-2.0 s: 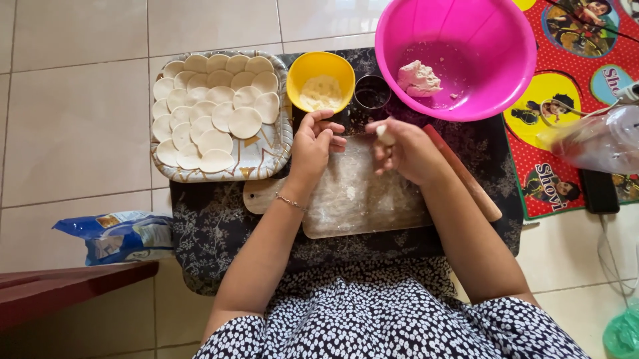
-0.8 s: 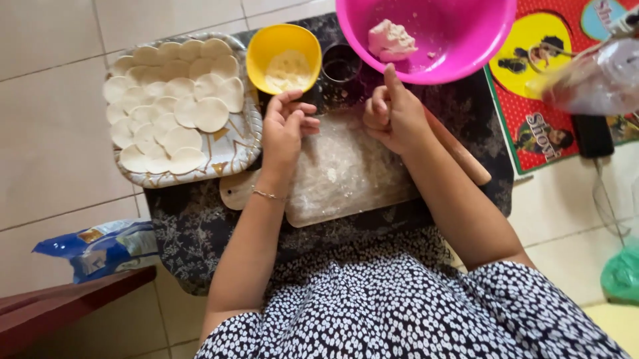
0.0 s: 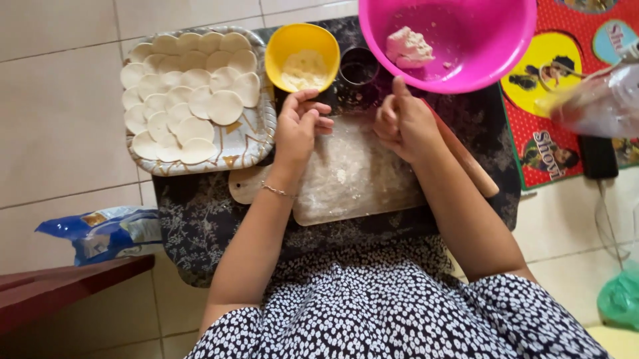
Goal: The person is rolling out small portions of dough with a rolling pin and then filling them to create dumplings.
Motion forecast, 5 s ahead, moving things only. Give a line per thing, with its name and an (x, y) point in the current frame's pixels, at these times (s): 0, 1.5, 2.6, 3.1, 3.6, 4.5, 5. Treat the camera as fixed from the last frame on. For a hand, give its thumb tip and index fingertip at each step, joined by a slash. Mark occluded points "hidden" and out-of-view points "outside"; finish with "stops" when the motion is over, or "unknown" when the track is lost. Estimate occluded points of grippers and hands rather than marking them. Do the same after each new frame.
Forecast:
small piece of dough: hidden (396, 109) (300, 130) (296, 128) (295, 130) (299, 141) hidden
left hand: (312, 111)/(313, 91) (312, 111)/(314, 92) (295, 95)/(304, 107) (278, 103)/(297, 107) (290, 95)/(303, 98) (304, 105)/(307, 102) (263, 101)/(282, 106)
right hand: (405, 76)/(393, 118) (404, 78)/(385, 107) (377, 99)/(359, 98) (389, 87)/(368, 94) stops

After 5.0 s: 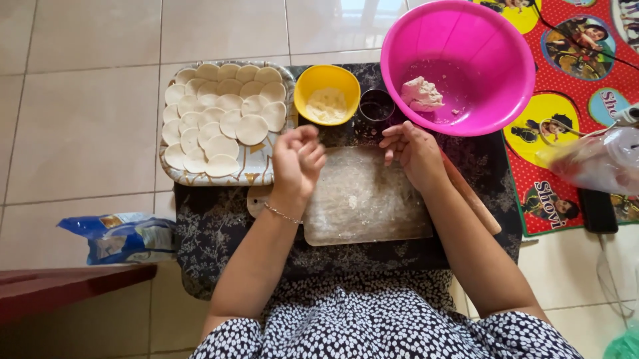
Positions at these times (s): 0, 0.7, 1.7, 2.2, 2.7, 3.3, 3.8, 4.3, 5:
small piece of dough: hidden hidden hidden (334, 149) (342, 150) (339, 149) (360, 159) (369, 156) (372, 156)
left hand: (295, 124)/(311, 130) (272, 118)/(302, 150) (262, 123)/(287, 160) (334, 138)/(335, 129) (342, 143)/(348, 132) (341, 146)/(344, 129) (371, 165)/(367, 148) (369, 165)/(364, 149) (366, 165)/(367, 159)
right hand: (411, 122)/(387, 131) (417, 118)/(388, 129) (425, 116)/(390, 129) (419, 120)/(390, 130) (418, 121)/(390, 131) (407, 131)/(388, 135) (373, 161)/(374, 153) (371, 162)/(376, 161) (370, 163)/(372, 155)

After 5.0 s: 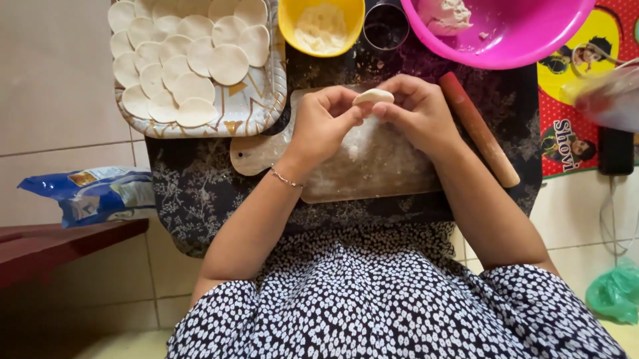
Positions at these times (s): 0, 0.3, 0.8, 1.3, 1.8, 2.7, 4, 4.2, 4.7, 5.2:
small piece of dough: (373, 98) (311, 59) (331, 68) (334, 76) (312, 80) (324, 84) (322, 84) (322, 85) (320, 83) (327, 79)
round metal ring cutter: (385, 28) (385, 28) (385, 28) (380, 29) (365, 123) (364, 160) (409, 95) (378, 63) (379, 61) (375, 53)
left hand: (366, 110)/(368, 102) (311, 68)/(308, 62) (327, 76)/(328, 73) (333, 82)/(334, 78) (309, 84)/(318, 75) (319, 86)/(326, 79) (317, 87)/(324, 80) (318, 86)/(325, 79) (316, 86)/(323, 78) (325, 85)/(324, 76)
right hand: (371, 106)/(374, 97) (361, 158)/(365, 134) (352, 158)/(357, 139) (387, 63)/(393, 31) (359, 147)/(384, 137) (353, 173)/(347, 137) (385, 135)/(385, 107) (354, 94)/(360, 69) (354, 71)/(382, 58) (365, 84)/(374, 38)

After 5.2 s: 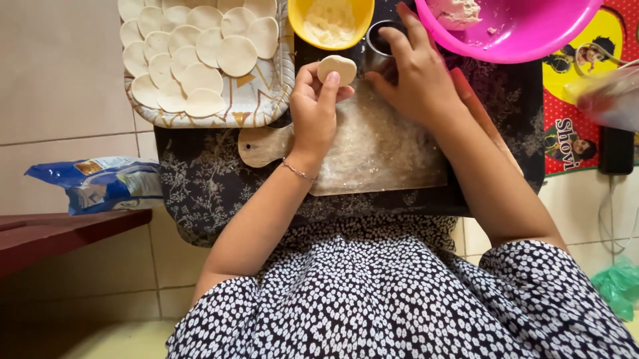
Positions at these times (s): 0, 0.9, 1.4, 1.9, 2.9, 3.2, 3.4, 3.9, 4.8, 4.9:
small piece of dough: (336, 70) (280, 57) (271, 53) (268, 47) (267, 46) (265, 47) (265, 47) (270, 50) stops
round metal ring cutter: (386, 44) hidden hidden (399, 37) stops
left hand: (335, 76)/(333, 67) (278, 63)/(277, 57) (268, 59)/(268, 54) (265, 53)/(267, 47) (262, 52)/(265, 47) (260, 53)/(263, 48) (261, 54)/(264, 49) (266, 56)/(267, 50) stops
right hand: (374, 76)/(386, 28) (322, 35)/(321, 38) (336, 18)/(338, 19) (366, 113)/(360, 116) (341, 36)/(333, 32) unknown

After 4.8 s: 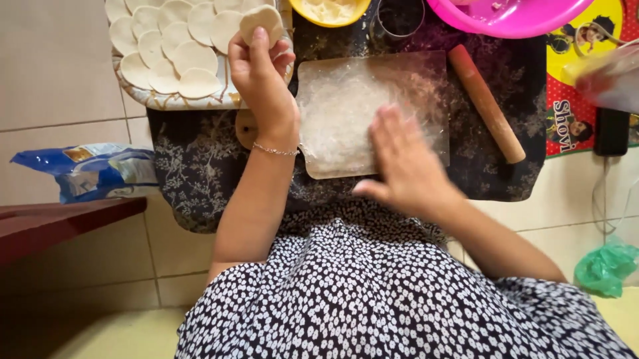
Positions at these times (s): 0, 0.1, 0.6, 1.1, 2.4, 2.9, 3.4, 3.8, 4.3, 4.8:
small piece of dough: (262, 26) (262, 27) (273, 25) (310, 34) (366, 70) (370, 54) (365, 52) (361, 61) (362, 70) (339, 76)
left hand: (257, 33)/(259, 27) (258, 33)/(259, 26) (274, 32)/(270, 24) (305, 39)/(303, 26) (367, 79)/(361, 74) (369, 77)/(363, 77) (365, 71)/(360, 70) (364, 72)/(358, 71) (362, 71)/(358, 60) (329, 48)/(352, 42)
right hand: (352, 183)/(371, 115) (330, 207)/(339, 137) (376, 152)/(406, 92) (371, 202)/(364, 151) (366, 70)/(372, 72) (372, 68)/(375, 69) (370, 75)/(374, 69) (367, 81)/(372, 81) (368, 79)/(371, 71) (336, 110)/(345, 78)

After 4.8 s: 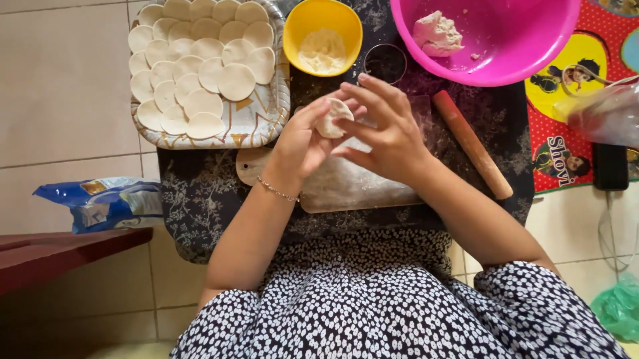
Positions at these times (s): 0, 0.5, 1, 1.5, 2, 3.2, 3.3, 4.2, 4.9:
small piece of dough: (333, 118) (336, 117) (339, 116) (362, 104) (366, 110) (365, 112) (365, 111) (366, 116) (355, 100)
left hand: (325, 95)/(346, 90) (267, 83)/(286, 128) (307, 71)/(358, 60) (341, 84)/(352, 65) (362, 117)/(359, 92) (371, 124)/(359, 94) (370, 121)/(360, 96) (372, 125)/(365, 96) (355, 107)/(353, 87)
right hand: (329, 147)/(337, 120) (356, 124)/(355, 99) (349, 125)/(355, 102) (363, 120)/(360, 102) (370, 111)/(362, 98) (374, 102)/(357, 88) (381, 87)/(354, 89) (372, 106)/(361, 110) (370, 106)/(361, 108)

